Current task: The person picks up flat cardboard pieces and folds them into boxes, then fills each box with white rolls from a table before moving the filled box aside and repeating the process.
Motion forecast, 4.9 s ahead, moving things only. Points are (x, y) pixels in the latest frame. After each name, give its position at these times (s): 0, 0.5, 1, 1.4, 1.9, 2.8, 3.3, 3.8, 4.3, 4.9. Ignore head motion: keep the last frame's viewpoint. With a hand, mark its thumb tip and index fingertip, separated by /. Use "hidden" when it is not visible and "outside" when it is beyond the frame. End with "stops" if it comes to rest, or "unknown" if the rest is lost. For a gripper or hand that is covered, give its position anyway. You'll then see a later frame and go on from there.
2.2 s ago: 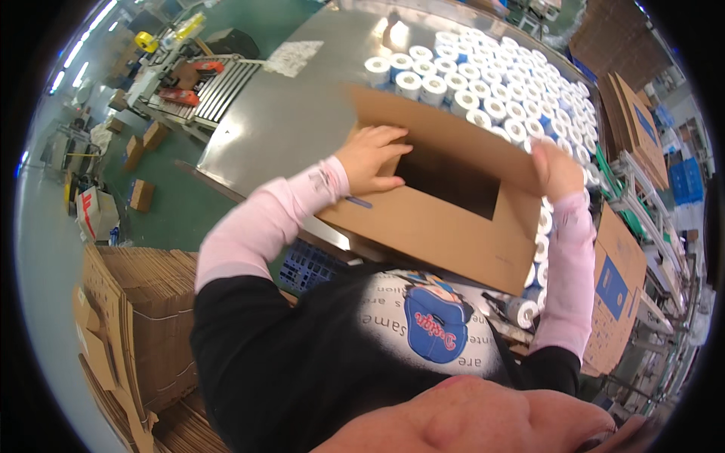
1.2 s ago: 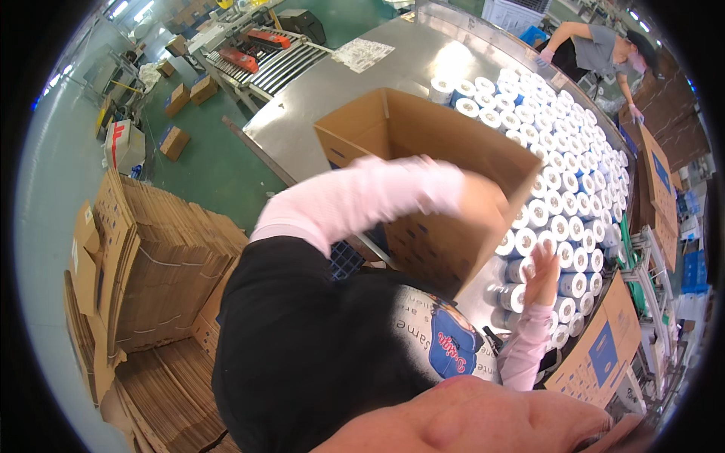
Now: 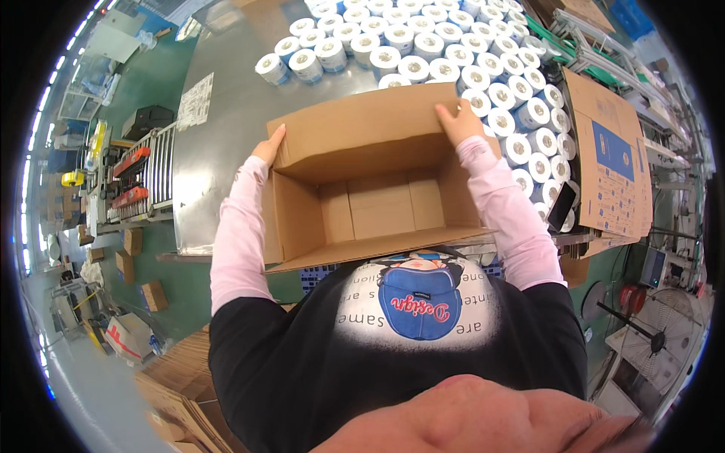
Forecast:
cardboard box: (374, 187) (401, 194) (376, 193) stops
pair of wrapped white rolls: hidden (400, 101) (384, 95) (379, 138) (396, 197) (390, 192) stops
pair of wrapped white rolls: hidden (494, 135) (459, 123) (490, 114) (426, 186) stops
pair of wrapped white rolls: hidden hidden hidden hidden hidden (403, 91) (315, 185) (317, 209) (337, 185) (337, 185)
pair of wrapped white rolls: hidden hidden hidden hidden hidden (481, 139) (418, 176) (355, 203) stops
pair of wrapped white rolls: hidden hidden hidden hidden hidden hidden hidden hidden (387, 132) (379, 89)
left hand: (282, 128)/(282, 149) (392, 117)/(397, 100) (391, 95)/(380, 86) (384, 151)/(391, 126) (404, 211)/(408, 206) (404, 98)/(400, 87) (291, 186)/(299, 164) (333, 213)/(345, 197) (369, 132)/(370, 123) (359, 87)/(353, 85)
right hand: (435, 115)/(455, 100) (414, 142)/(409, 136) (452, 123)/(454, 115) (499, 107)/(485, 96) (416, 155)/(401, 133) (475, 141)/(480, 132) (410, 154)/(393, 158) (370, 157)/(353, 138) (469, 136)/(469, 120) (498, 158)/(499, 152)

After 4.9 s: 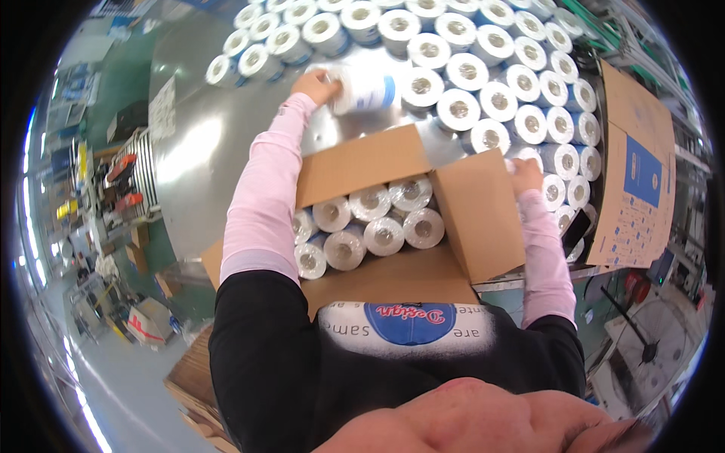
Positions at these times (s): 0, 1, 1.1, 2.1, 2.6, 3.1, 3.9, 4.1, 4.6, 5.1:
pair of wrapped white rolls: (360, 91) (277, 251) (277, 253) (286, 257) (290, 258) (290, 258) (290, 258) (290, 258) hidden hidden
pair of wrapped white rolls: (521, 164) (315, 245) (331, 253) (331, 253) (331, 253) (331, 253) (331, 253) (331, 253) hidden hidden
pair of wrapped white rolls: hidden hidden hidden (421, 101) (368, 252) (371, 233) stops
pair of wrapped white rolls: hidden hidden hidden (497, 155) (456, 246) (417, 221) stops
pair of wrapped white rolls: hidden hidden hidden hidden hidden hidden (409, 97) (380, 59) (270, 260) (262, 253)
pair of wrapped white rolls: hidden hidden hidden hidden hidden hidden (531, 199) (549, 160) (318, 242) (314, 241)
left hand: (338, 85)/(332, 78) (286, 249)/(288, 234) (285, 241)/(287, 226) (426, 97)/(414, 87) (348, 266)/(355, 239) (312, 162)/(316, 148) (406, 97)/(409, 91) (332, 79)/(332, 69) (266, 279)/(274, 263) (398, 114)/(408, 94)
right hand: (511, 173)/(514, 165) (331, 260)/(312, 250) (340, 247)/(318, 236) (489, 166)/(494, 151) (491, 243)/(471, 209) (495, 209)/(496, 185) (523, 199)/(529, 186) (563, 165)/(560, 155) (318, 275)/(303, 254) (448, 208)/(455, 175)

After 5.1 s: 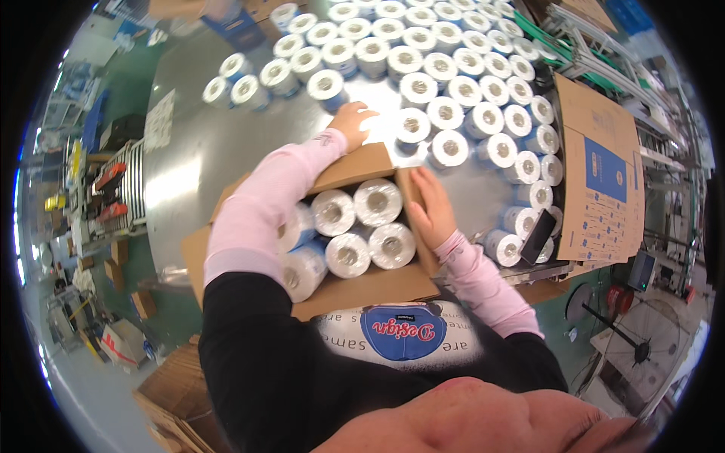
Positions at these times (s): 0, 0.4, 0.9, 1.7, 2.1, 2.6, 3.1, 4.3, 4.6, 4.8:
cardboard box: (334, 238) (334, 238) (334, 238) (334, 238) (313, 228) (317, 223) (301, 213) (142, 136) stops
cardboard box: (600, 172) (600, 172) (600, 172) (600, 172) (600, 172) (600, 172) (600, 172) (602, 178) (612, 176) (643, 165)
pair of wrapped white rolls: hidden (407, 114) (372, 67) (329, 239) (329, 239) (329, 239) hidden hidden hidden hidden
pair of wrapped white rolls: (431, 137) (448, 136) (457, 146) (384, 220) (389, 217) (389, 217) hidden hidden hidden hidden
left hand: (368, 130)/(377, 113) (404, 125)/(412, 115) (342, 80)/(347, 70) (269, 254)/(251, 217) (248, 308)/(230, 281) (279, 250)/(246, 225) (272, 202)/(265, 182) (314, 252)/(317, 235) (357, 237)/(359, 220) (374, 238)/(376, 221)
right hand: (413, 203)/(417, 172) (444, 145)/(436, 138) (446, 170)/(444, 157) (394, 238)/(376, 228) (422, 164)/(423, 175) (371, 151)/(360, 142) (396, 229)/(400, 205) (552, 221)/(573, 213) (591, 230)/(595, 221) (641, 257)/(646, 245)

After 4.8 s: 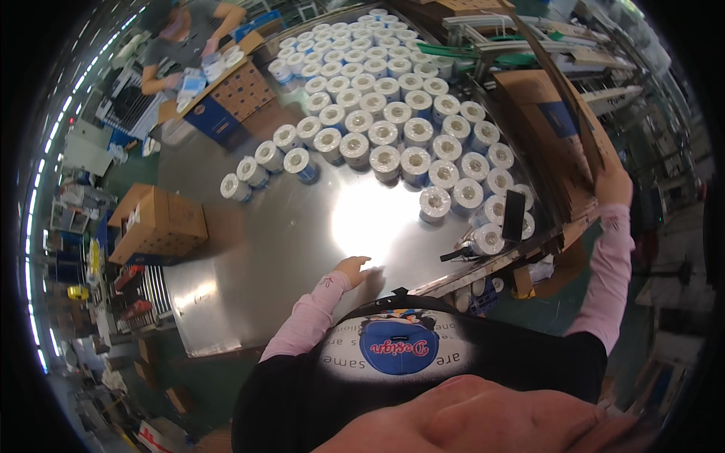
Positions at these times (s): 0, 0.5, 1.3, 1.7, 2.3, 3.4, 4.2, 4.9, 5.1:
cardboard box: (566, 96) (285, 207) (249, 272) (282, 273) (303, 264) (299, 258) (336, 264) (352, 272) (349, 260)
left hand: (367, 273)/(366, 259) (210, 231)/(172, 229) (170, 294)/(158, 296) (248, 381)/(225, 338) (221, 282)/(208, 280) (226, 260)/(203, 241) (247, 238)/(245, 239) (372, 189)/(359, 176) (372, 187)/(360, 178)
right hand: (600, 166)/(599, 153) (466, 178)/(448, 159) (309, 244)/(329, 239) (350, 286)/(357, 270) (343, 239)/(324, 207) (373, 204)/(359, 172) (365, 175)/(383, 157) (364, 209)/(359, 202) (416, 177)/(410, 164)

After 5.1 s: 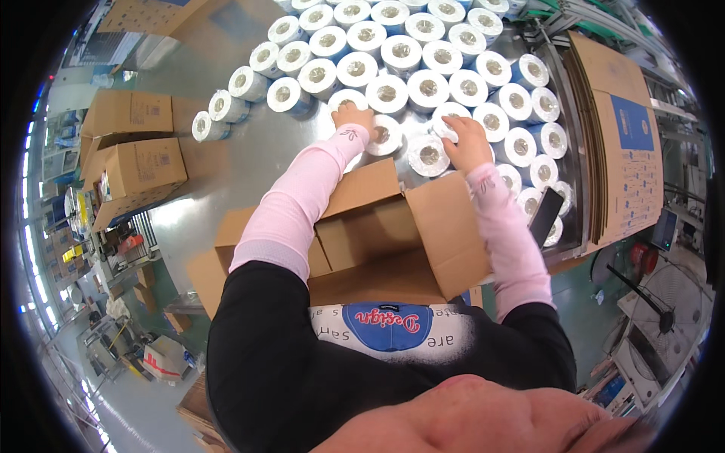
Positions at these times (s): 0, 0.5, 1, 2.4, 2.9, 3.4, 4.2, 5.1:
cardboard box: (357, 243) (357, 243) (357, 243) (357, 243) (357, 243) (320, 250) (331, 236) (331, 236)
pair of wrapped white rolls: (365, 121) (276, 101) (335, 258) (353, 225) stops
pair of wrapped white rolls: (441, 138) (426, 124) (387, 231) (389, 215) stops
pair of wrapped white rolls: hidden hidden hidden (379, 52) (256, 285) (273, 269) hidden hidden
pair of wrapped white rolls: hidden hidden hidden (515, 119) (314, 251) (317, 242) (317, 242) hidden
pair of wrapped white rolls: hidden hidden hidden hidden hidden (274, 118) (296, 106) (259, 290)
pair of wrapped white rolls: hidden hidden hidden hidden hidden hidden (406, 119) (298, 268)
left hand: (380, 135)/(366, 118) (258, 129)/(264, 105) (341, 270)/(344, 254) (320, 84)/(316, 71) (257, 297)/(259, 285) (272, 201)/(276, 184) (320, 98)/(296, 97) (272, 289)/(275, 276)
right hand: (442, 144)/(438, 124) (445, 118)/(447, 111) (391, 253)/(385, 243) (506, 118)/(506, 109) (315, 259)/(305, 250) (343, 204)/(319, 180) (392, 138)/(390, 113) (303, 289)/(282, 275)

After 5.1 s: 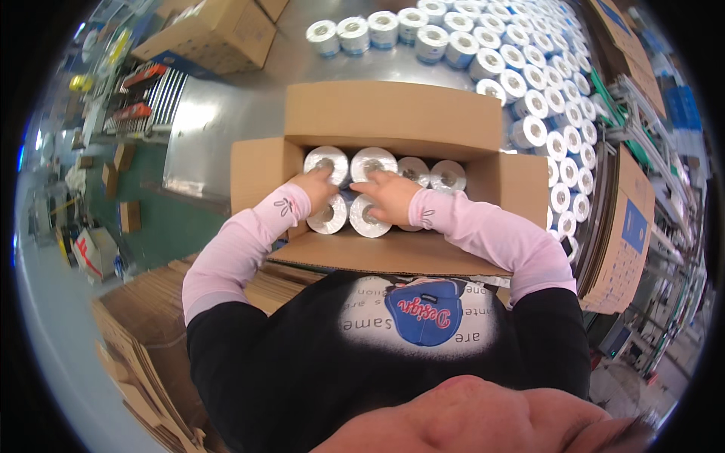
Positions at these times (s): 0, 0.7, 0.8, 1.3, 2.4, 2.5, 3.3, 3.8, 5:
pair of wrapped white rolls: (326, 190) hidden hidden hidden (343, 195) (343, 195) (343, 195) (343, 195) hidden
pair of wrapped white rolls: (373, 193) (393, 199) (393, 199) (393, 199) (393, 199) (393, 199) (393, 199) (393, 199) hidden
pair of wrapped white rolls: hidden (474, 85) (469, 84) (454, 94) (422, 191) stops
pair of wrapped white rolls: hidden (491, 203) (495, 203) (525, 183) (462, 195) stops
pair of wrapped white rolls: hidden hidden hidden hidden hidden hidden (478, 88) (452, 59) (335, 201)
pair of wrapped white rolls: hidden hidden hidden hidden hidden hidden (534, 204) (572, 170) (382, 187)
left hand: (325, 202)/(334, 191) (475, 95)/(491, 89) (475, 93)/(488, 84) (457, 100)/(463, 93) (428, 170)/(434, 161) (425, 148)/(431, 140) (478, 100)/(473, 85) (430, 57)/(439, 50) (419, 106)/(419, 102)
right hand: (377, 211)/(361, 188) (495, 204)/(502, 192) (501, 199)/(505, 189) (526, 181)/(528, 166) (462, 215)/(449, 201) (481, 207)/(473, 191) (527, 214)/(529, 201) (581, 181)/(576, 172) (458, 150)/(462, 121)

